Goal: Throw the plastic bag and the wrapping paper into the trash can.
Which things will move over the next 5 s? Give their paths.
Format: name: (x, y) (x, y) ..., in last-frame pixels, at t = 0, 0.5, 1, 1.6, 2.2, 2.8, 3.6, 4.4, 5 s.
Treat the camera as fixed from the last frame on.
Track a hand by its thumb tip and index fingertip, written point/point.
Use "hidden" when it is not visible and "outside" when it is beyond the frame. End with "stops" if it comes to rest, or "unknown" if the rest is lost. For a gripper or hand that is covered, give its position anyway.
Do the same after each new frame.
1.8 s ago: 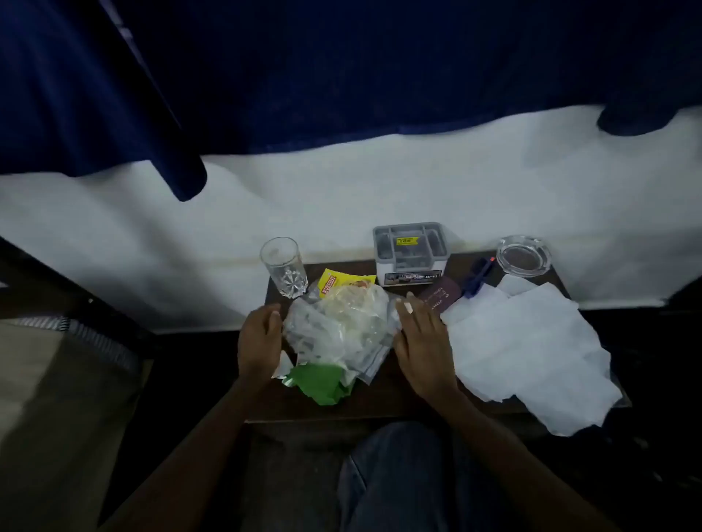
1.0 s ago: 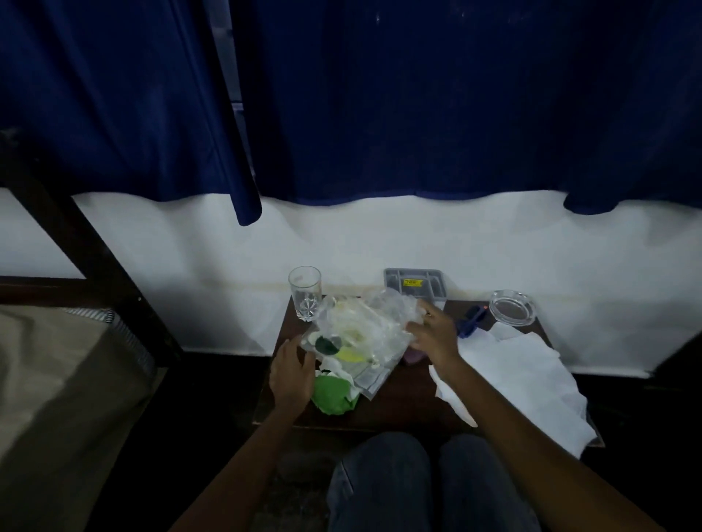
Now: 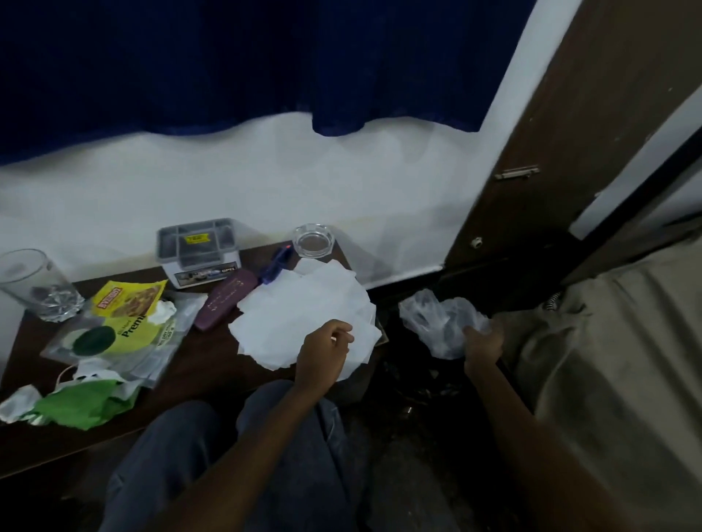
clear crumpled plastic bag: (441, 322) (414, 363) (414, 363) (414, 363) (414, 363) (414, 363) (414, 363) hidden hidden
green and white wrapper: (79, 403) (79, 403) (79, 403) (82, 405) (51, 395) (176, 367) (330, 346) (382, 363) (405, 350)
small white paper scrap: (97, 371) (97, 371) (97, 371) (97, 371) (74, 365) (199, 337) (437, 325) hidden hidden
left hand: (342, 331)/(351, 331) (331, 324)/(342, 325) (60, 353)/(69, 345) (20, 419)/(25, 404) outside (140, 324)/(149, 311) (305, 316)/(309, 297) (342, 337)/(347, 337) (345, 338)/(358, 337)
right hand: (463, 327)/(481, 321) (438, 329)/(431, 327) (271, 311)/(261, 308) (194, 365)/(184, 358) (203, 359)/(192, 351) (208, 341)/(198, 328) (448, 316)/(445, 315) (388, 386)/(380, 331) (435, 329)/(446, 307)

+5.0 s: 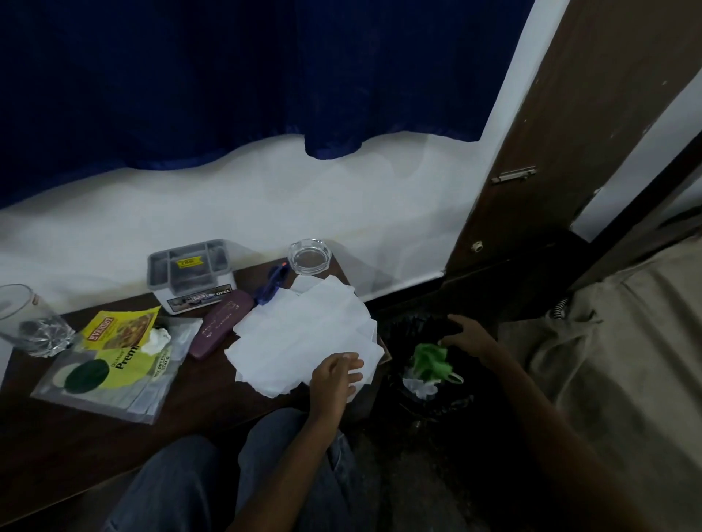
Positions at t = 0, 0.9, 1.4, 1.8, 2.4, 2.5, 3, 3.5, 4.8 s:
yellow snack packet: (120, 329) (120, 329) (127, 329) (168, 306) (392, 339) (427, 333) (430, 383) stops
crumpled white paper ball: (156, 341) (156, 341) (156, 341) (156, 341) (156, 341) (156, 341) (156, 341) (156, 341) (184, 333)
left hand: (346, 360)/(360, 359) (114, 371)/(117, 364) (122, 376)/(134, 349) (128, 321)/(138, 308) (355, 339)/(373, 330) (362, 342)/(379, 333) (348, 352)/(364, 355) (295, 338)/(306, 329) (180, 347)/(172, 340)
right hand: (440, 344)/(449, 319) (203, 362)/(195, 360) (201, 389)/(193, 389) (224, 346)/(207, 344) (414, 331)/(408, 326) (446, 333)/(441, 328) (462, 349)/(458, 348) (389, 327)/(388, 330) (316, 320)/(307, 325)

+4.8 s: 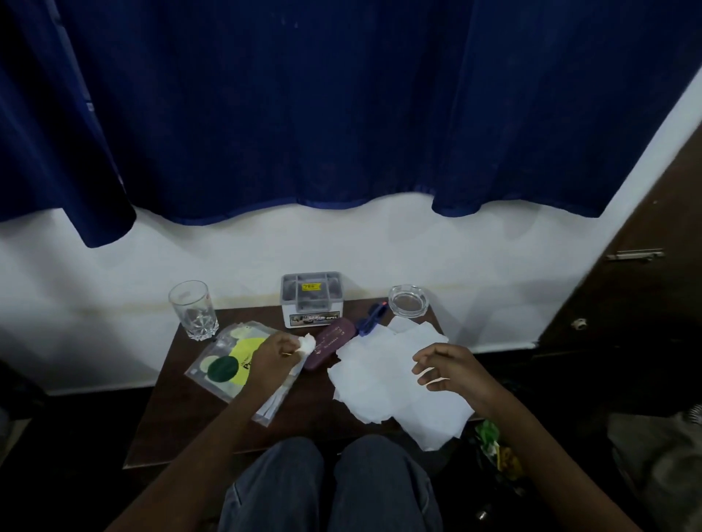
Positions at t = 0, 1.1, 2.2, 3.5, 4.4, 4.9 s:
crumpled white paper ball: (306, 344) (539, 412) hidden hidden hidden hidden
Premia printed plastic pouch: (241, 366) (241, 366) (247, 364) (222, 365) (304, 399) (309, 425)
left hand: (300, 356)/(298, 348) (442, 402)/(452, 403) (258, 401)/(260, 386) (195, 387)/(197, 387) (252, 414)/(262, 399) (242, 404)/(265, 393)
right hand: (422, 358)/(413, 361) (543, 416)/(542, 414) (370, 369)/(361, 373) (337, 403)/(326, 401) (348, 409)/(345, 400) (359, 403)/(348, 396)

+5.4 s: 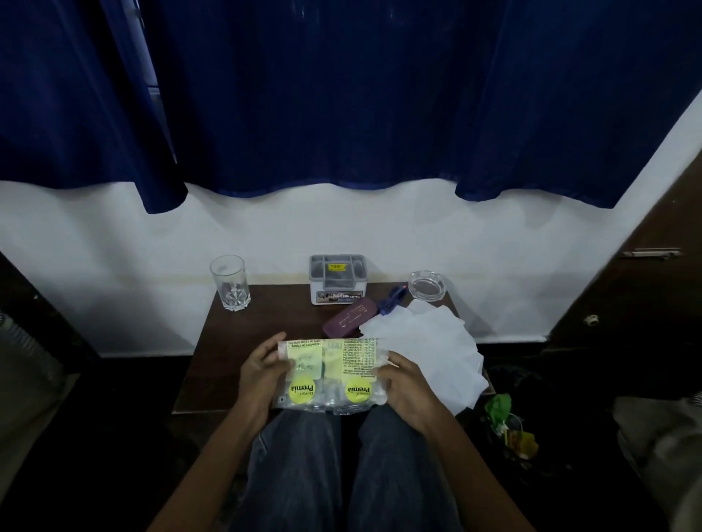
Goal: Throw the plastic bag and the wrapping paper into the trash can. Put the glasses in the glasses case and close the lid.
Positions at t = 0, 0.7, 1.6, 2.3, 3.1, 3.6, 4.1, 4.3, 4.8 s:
Premia printed plastic pouch: (332, 374) (533, 347) (546, 439) (546, 439) (546, 439) hidden hidden hidden hidden
purple glasses case: (350, 318) (350, 318) (350, 318) (350, 318) (349, 310) (332, 290) (318, 283) stops
left hand: (294, 364)/(288, 335) (422, 352)/(432, 342) (454, 382)/(467, 380) (382, 340)/(393, 339) (348, 335)/(334, 309) (315, 295)/(314, 288) (316, 287)/(294, 281) stops
right hand: (374, 374)/(362, 361) (581, 363)/(573, 354) (551, 404)/(544, 406) (448, 350)/(445, 348) (374, 299)/(374, 291) (354, 286)/(365, 275) (325, 291)/(341, 279) (327, 294)/(343, 283) (323, 294)/(345, 291)

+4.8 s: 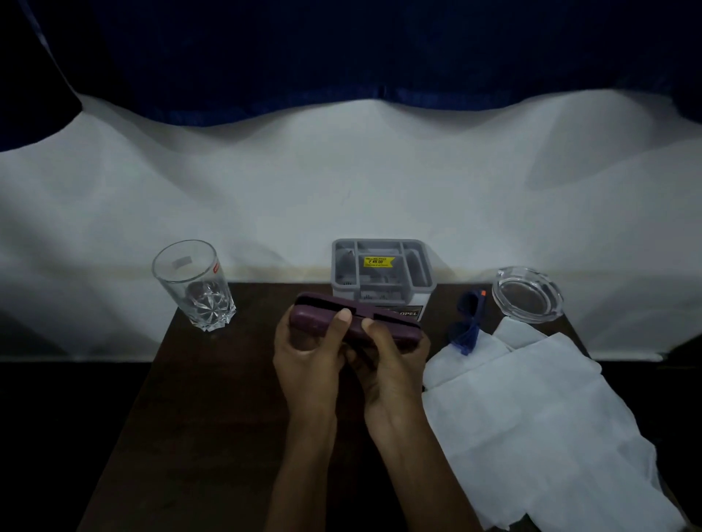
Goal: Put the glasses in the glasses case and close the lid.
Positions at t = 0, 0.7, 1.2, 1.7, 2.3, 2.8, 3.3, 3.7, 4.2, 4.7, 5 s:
purple glasses case: (355, 322) (367, 329) (354, 369) (349, 380) (350, 386) stops
blue sunglasses: (467, 320) (467, 320) (467, 320) (467, 320) (467, 320) (495, 292) (398, 257) (377, 285) (375, 365) (363, 390) (358, 390)
left hand: (347, 314)/(312, 299) (328, 352)/(317, 294) (336, 413)/(321, 314) (327, 414)/(321, 346) (313, 348)/(307, 324) (329, 335)/(329, 309) (387, 313)/(388, 291) (368, 319)/(374, 316) (348, 358)/(348, 341) (347, 383)/(344, 376) (328, 388)/(326, 379)
right hand: (359, 322)/(396, 310) (417, 295)/(400, 298) (403, 312)/(404, 348) (401, 353)/(401, 361) (441, 339)/(466, 316) (484, 303)/(507, 290) (396, 311)/(389, 303) (375, 328)/(372, 310) (400, 334)/(393, 325) (383, 381)/(372, 360) (383, 384)/(373, 364)

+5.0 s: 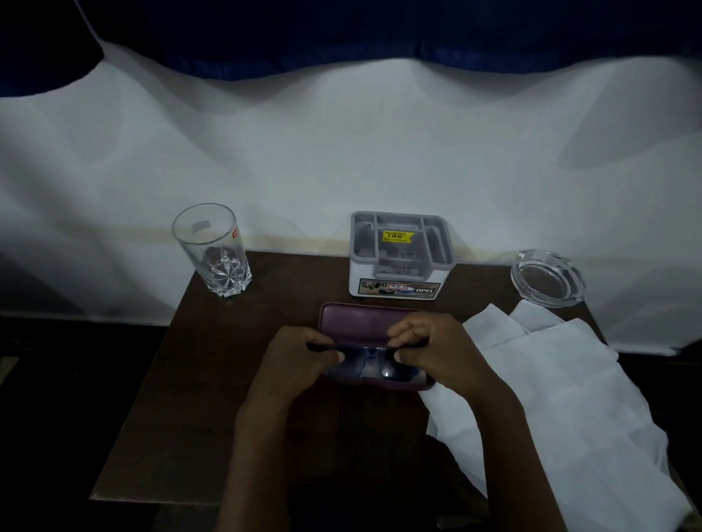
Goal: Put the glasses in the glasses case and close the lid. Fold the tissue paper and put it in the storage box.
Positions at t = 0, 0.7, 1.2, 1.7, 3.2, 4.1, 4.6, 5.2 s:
purple glasses case: (371, 346) (378, 328) (377, 305) (381, 298) (384, 300) (397, 320) (401, 319) hidden
blue sunglasses: (371, 362) (377, 346) (377, 305) hidden hidden hidden hidden hidden
white tissue sheet: (532, 386) (532, 386) (532, 386) (532, 386) (532, 386) (532, 386) (518, 404) (533, 420)
left hand: (342, 358)/(340, 349) (326, 323)/(332, 310) (313, 279)/(325, 282) (330, 290)/(321, 262) (331, 295)/(323, 279) (349, 313)/(332, 286) (438, 378)/(423, 367) (496, 356)/(527, 341)
right hand: (397, 357)/(387, 337) (442, 310)/(427, 290) (447, 294)/(440, 277) (446, 282)/(446, 273) (429, 287)/(433, 276) (436, 313)/(444, 300) (529, 333)/(527, 339) (588, 357)/(571, 306)

